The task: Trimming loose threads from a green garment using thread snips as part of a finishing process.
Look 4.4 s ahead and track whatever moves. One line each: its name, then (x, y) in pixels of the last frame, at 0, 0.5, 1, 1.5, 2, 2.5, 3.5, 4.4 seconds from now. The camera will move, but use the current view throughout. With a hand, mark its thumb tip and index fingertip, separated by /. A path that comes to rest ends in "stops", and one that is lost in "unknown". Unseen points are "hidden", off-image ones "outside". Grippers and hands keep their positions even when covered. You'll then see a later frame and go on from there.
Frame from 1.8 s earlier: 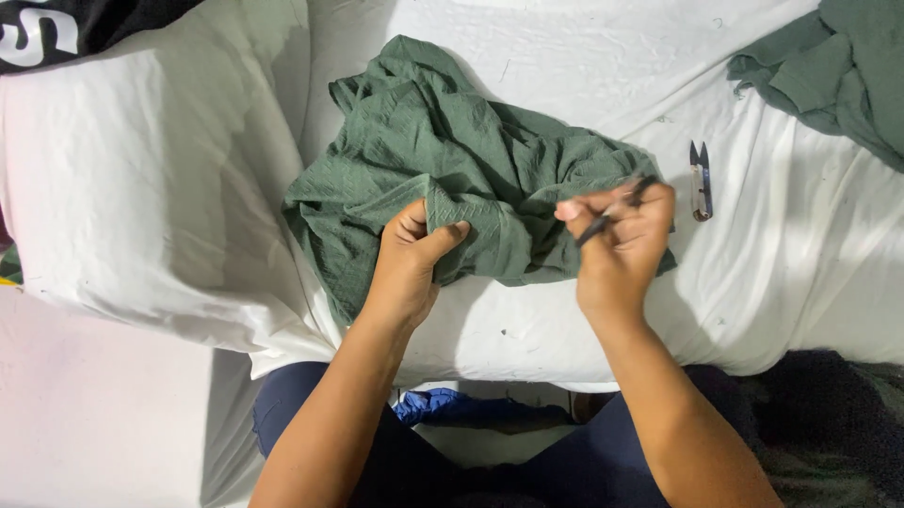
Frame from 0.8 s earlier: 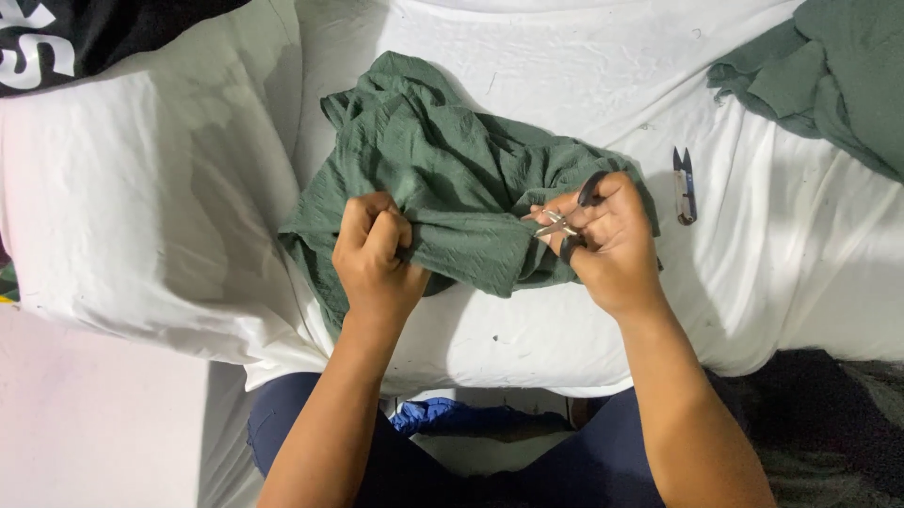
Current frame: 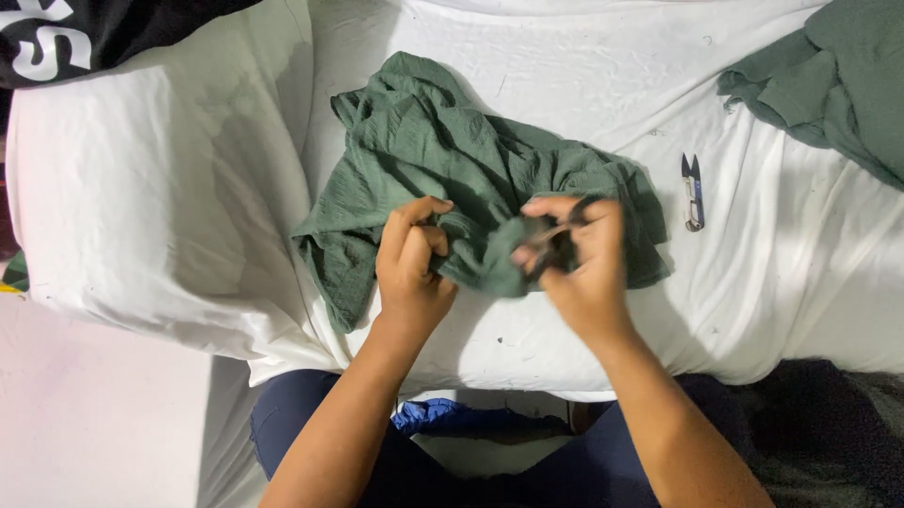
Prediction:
green collared shirt: (459, 190) (465, 190) (467, 201) (517, 319) (517, 247) (506, 234) (500, 247) (504, 234)
black-handled scissors: (557, 231) (684, 190) (551, 227) (857, 307) (697, 98) (571, 265) (550, 209) (637, 191)
left hand: (434, 225)/(440, 258) (409, 234)/(416, 194) (382, 254)/(392, 206) (424, 441)/(447, 343) (419, 112)/(379, 88) (399, 256)/(387, 240) (439, 219)/(427, 209) (441, 204)/(435, 162)
right hand: (508, 248)/(559, 208) (616, 199)/(660, 183) (572, 253)/(574, 207) (737, 309)/(781, 308) (656, 126)/(739, 99) (580, 278)/(601, 249) (549, 225)/(571, 192) (581, 217)/(635, 160)

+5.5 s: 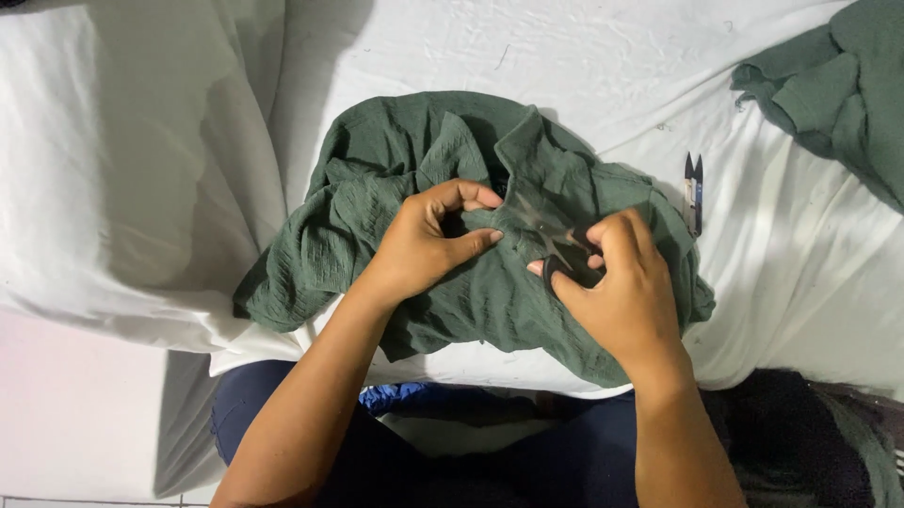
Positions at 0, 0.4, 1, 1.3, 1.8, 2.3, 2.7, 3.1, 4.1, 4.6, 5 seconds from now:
black-handled scissors: (554, 240) (543, 246) (541, 243) (555, 241) (584, 241) (585, 213) (574, 218) (559, 230) (587, 256) (580, 254) (551, 264)
left hand: (499, 240)/(499, 202) (496, 237)/(497, 201) (493, 238)/(494, 203) (490, 237)/(491, 202) (487, 233)/(489, 196) (480, 232)/(480, 230) (470, 215)/(476, 221) (470, 210)/(476, 223) (479, 222)/(483, 224) (483, 230)/(489, 224) (492, 245)/(510, 219)
right hand: (555, 270)/(594, 247) (549, 271)/(584, 252) (557, 267)/(581, 253) (559, 264)/(595, 248) (560, 249)/(603, 249) (556, 235)/(576, 227) (541, 241)/(561, 244) (530, 252)/(566, 257) (550, 259)/(576, 269) (539, 259)/(567, 269) (521, 263)/(558, 272)

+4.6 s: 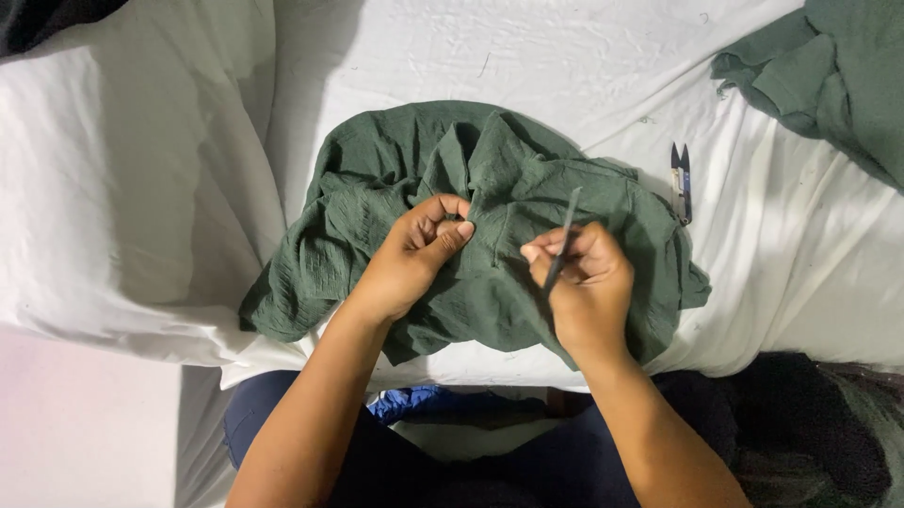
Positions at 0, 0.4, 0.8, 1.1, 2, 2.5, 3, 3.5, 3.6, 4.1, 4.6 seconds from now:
green collared shirt: (486, 243) (487, 243) (489, 241) (491, 241) (491, 241) (485, 245) (496, 239) (497, 222) (497, 231) (479, 223) (484, 224)
black-handled scissors: (564, 243) (535, 254) (520, 280) (529, 280) (538, 264) (517, 258) (553, 245) (541, 258) (557, 250) (515, 292) (498, 284)
left hand: (468, 226)/(474, 220) (476, 239)/(493, 214) (473, 253)/(488, 206) (475, 258)/(479, 200) (481, 256)/(483, 212) (487, 262)/(484, 218) (489, 254)/(490, 237) (500, 252)/(500, 243) (490, 242)/(489, 237) (456, 214)/(458, 221) (456, 220)/(455, 229)
right hand: (524, 250)/(552, 258) (507, 255)/(542, 261) (498, 255)/(534, 278) (507, 252)/(522, 268) (512, 247)/(543, 262) (504, 252)/(530, 267) (509, 251)/(531, 255) (505, 257)/(532, 261) (509, 257)/(535, 258) (514, 307)/(506, 336) (505, 295)/(495, 332)

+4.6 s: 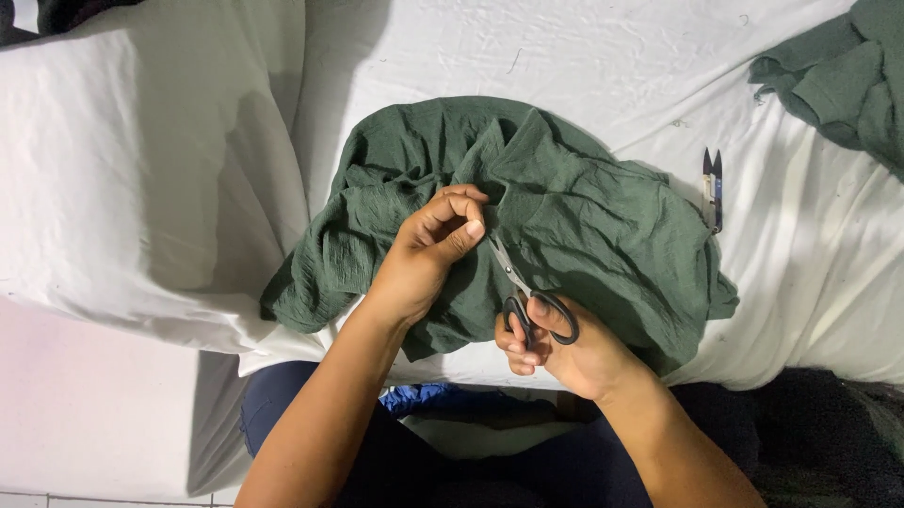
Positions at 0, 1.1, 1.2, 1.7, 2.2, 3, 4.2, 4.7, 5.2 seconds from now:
green collared shirt: (511, 226) (514, 228) (514, 228) (517, 227) (515, 229) (514, 235) (523, 251) (520, 245) (522, 242)
black-handled scissors: (520, 286) (515, 281) (516, 281) (515, 281) (613, 232) (573, 246) (606, 228) (660, 227) (633, 243)
left hand: (481, 220)/(479, 229) (479, 224)/(475, 230) (479, 222)/(475, 229) (479, 223)/(476, 230) (466, 308)/(463, 348) (490, 261)/(498, 242) (507, 258)/(497, 236) (483, 242)/(465, 187) (471, 253)/(475, 231)
right hand: (526, 298)/(514, 335) (538, 284)/(516, 333) (543, 284)/(518, 333) (542, 279)/(521, 331) (650, 250)/(582, 280) (542, 266)/(587, 258) (563, 244)/(606, 232) (607, 243)/(648, 233) (588, 227)/(642, 215)

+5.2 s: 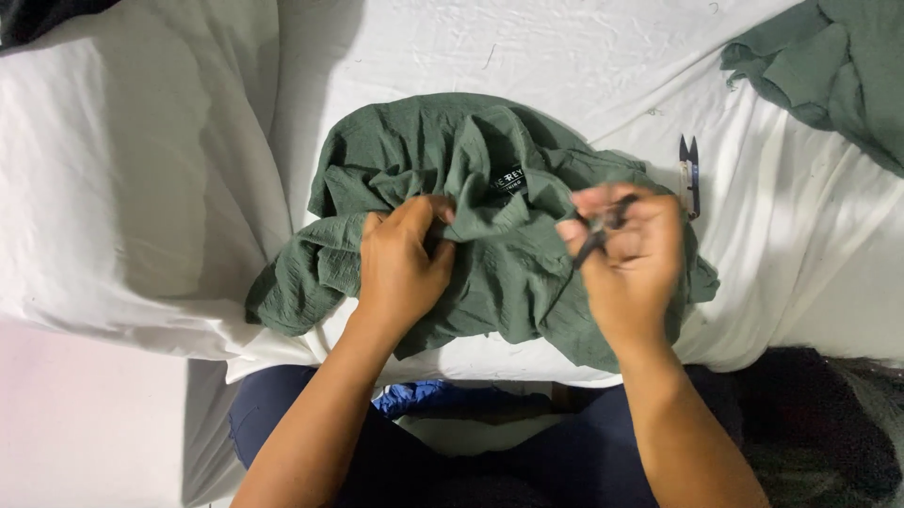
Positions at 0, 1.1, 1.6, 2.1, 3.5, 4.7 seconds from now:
green collared shirt: (492, 233) (500, 226) (506, 223) (499, 229) (480, 255) (517, 224)
black-handled scissors: (602, 229) (598, 200) (598, 208) (576, 193) (547, 234) (638, 207)
left hand: (448, 248)/(448, 225) (474, 259)/(465, 256) (505, 252)/(503, 254) (541, 301)/(535, 290) (490, 228)/(504, 210) (520, 273)/(529, 247)
right hand: (557, 215)/(609, 201) (545, 227)/(581, 209) (560, 234)/(589, 216) (550, 209)/(583, 198) (557, 263)/(587, 236) (596, 205)/(639, 192)

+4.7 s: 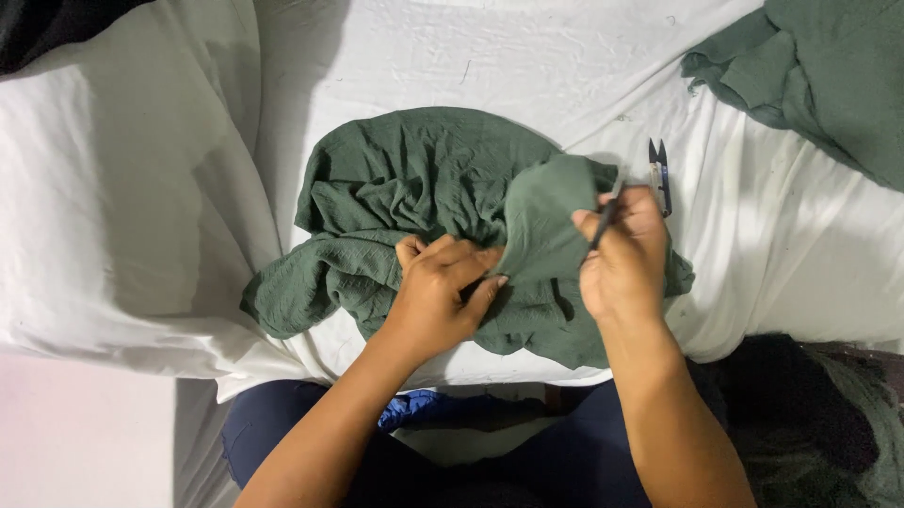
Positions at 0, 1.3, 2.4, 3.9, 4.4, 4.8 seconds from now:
green collared shirt: (494, 233) (475, 211) (489, 221) (497, 227) (488, 225) (492, 213)
black-handled scissors: (609, 212) (592, 108) (536, 219) (631, 168) (591, 205) (494, 278)
left hand: (501, 280)/(508, 255) (319, 229)/(316, 177) (440, 337)/(459, 281) (403, 242)/(398, 235) (389, 224)/(388, 220) (445, 275)/(459, 244)
right hand: (570, 212)/(608, 198) (566, 138)/(610, 117) (513, 238)/(539, 224) (599, 187)/(632, 187) (562, 210)/(585, 207) (474, 279)/(504, 261)

